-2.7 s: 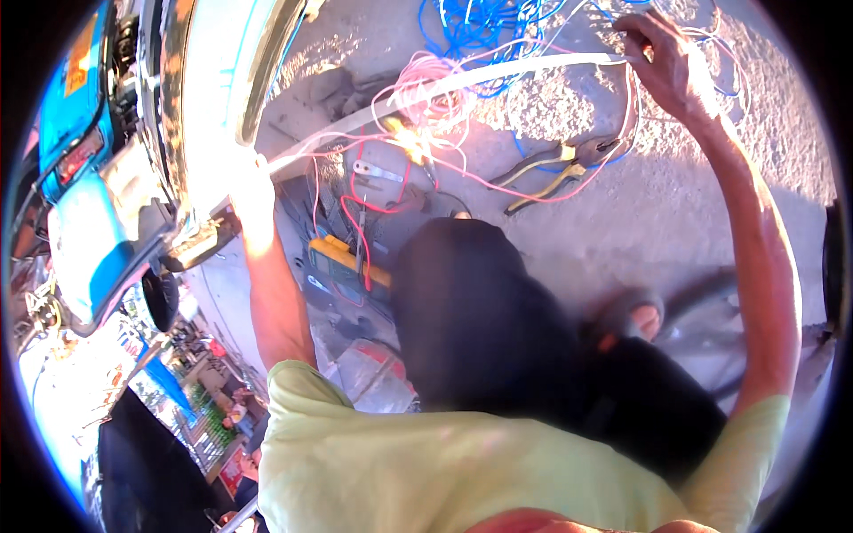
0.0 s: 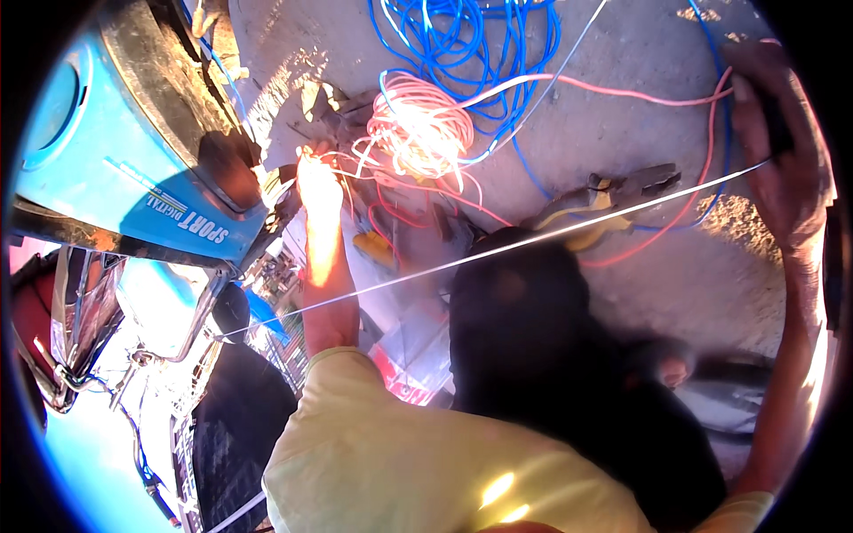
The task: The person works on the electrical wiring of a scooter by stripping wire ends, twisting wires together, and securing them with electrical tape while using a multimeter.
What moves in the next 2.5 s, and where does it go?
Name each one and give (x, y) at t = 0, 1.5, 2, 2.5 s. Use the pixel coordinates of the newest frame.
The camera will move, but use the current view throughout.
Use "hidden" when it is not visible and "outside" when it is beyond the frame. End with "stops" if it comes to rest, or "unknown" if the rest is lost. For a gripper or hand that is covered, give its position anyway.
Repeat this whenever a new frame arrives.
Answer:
coiled pink wire: (418, 128) (411, 147) (448, 170) (460, 163)

